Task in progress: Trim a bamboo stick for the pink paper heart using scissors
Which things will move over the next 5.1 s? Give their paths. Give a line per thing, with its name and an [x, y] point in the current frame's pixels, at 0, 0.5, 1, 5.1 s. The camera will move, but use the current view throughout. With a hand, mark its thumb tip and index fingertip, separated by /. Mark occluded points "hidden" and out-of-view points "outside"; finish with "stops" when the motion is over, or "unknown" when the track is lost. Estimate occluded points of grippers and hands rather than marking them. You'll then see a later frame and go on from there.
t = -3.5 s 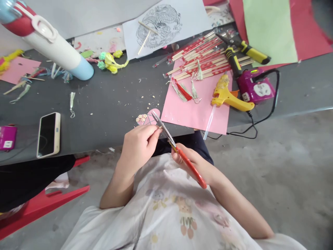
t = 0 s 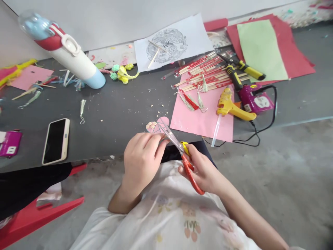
scissors with red and yellow handles: [182, 149] [189, 153] [189, 155] hidden
short bamboo stick: [163, 138] [173, 137] [175, 140] hidden
left hand: [163, 142]/[163, 140] [169, 142]/[170, 143] [173, 145]/[173, 146] unknown
right hand: [177, 169]/[184, 159] [189, 170]/[182, 158] [196, 173]/[182, 163] unknown

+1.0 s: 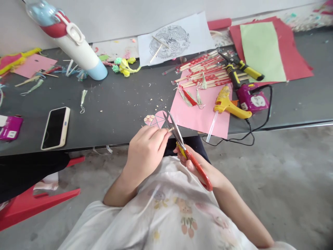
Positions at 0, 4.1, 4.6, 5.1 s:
scissors with red and yellow handles: [183, 146] hidden hidden [169, 133]
short bamboo stick: [170, 131] hidden hidden [158, 116]

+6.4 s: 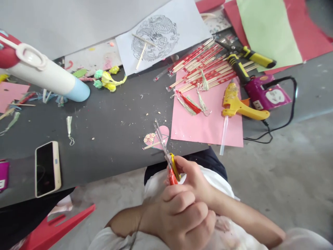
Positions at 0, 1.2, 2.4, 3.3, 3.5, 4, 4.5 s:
scissors with red and yellow handles: [169, 160] [178, 163] [192, 165] [192, 170] [193, 171] [191, 171] [190, 171]
short bamboo stick: [153, 145] [164, 141] [170, 160] [172, 166] [173, 166] [170, 165] [167, 167]
left hand: [204, 211]/[213, 214] [224, 233]/[231, 221] [166, 166]/[171, 171] [168, 173]/[175, 172] [168, 172]/[175, 171] [166, 169]/[173, 174] [164, 171]/[172, 173]
right hand: [167, 185]/[174, 176] [176, 170]/[179, 178] [188, 185]/[194, 162] [191, 194]/[194, 175] [192, 195]/[195, 175] [187, 186]/[198, 181] [186, 193]/[193, 174]

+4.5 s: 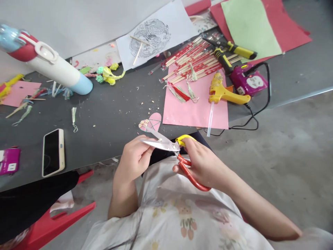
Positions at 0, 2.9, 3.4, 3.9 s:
scissors with red and yellow handles: [176, 147] [163, 147] [164, 144] hidden
short bamboo stick: [155, 142] [149, 136] [150, 133] hidden
right hand: [172, 164]/[180, 151] [160, 157]/[159, 152] [158, 154]/[161, 150] unknown

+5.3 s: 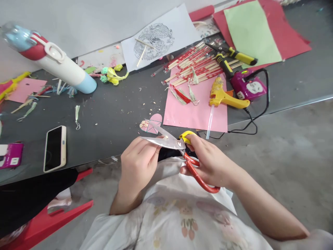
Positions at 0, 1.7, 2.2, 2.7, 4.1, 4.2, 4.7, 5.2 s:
scissors with red and yellow handles: [181, 146] [166, 151] [166, 151] [161, 137] [179, 149] [179, 147] [178, 144] [178, 138]
short bamboo stick: [161, 138] [152, 143] [150, 143] hidden [156, 143] [156, 142] [158, 140] hidden
right hand: [178, 167]/[184, 148] [159, 154]/[163, 152] [163, 151]/[163, 152] unknown

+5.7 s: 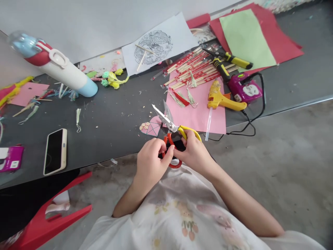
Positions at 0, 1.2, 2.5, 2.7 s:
scissors with red and yellow handles: [174, 129] [177, 143] stops
short bamboo stick: hidden [164, 128] [159, 132] [159, 133]
left hand: [171, 147]/[165, 154] [164, 130]/[162, 134] [161, 132]/[163, 139] [162, 133]/[163, 144]
right hand: [171, 148]/[179, 134] [191, 173]/[178, 156] [174, 183]/[180, 145] [175, 183]/[181, 146]

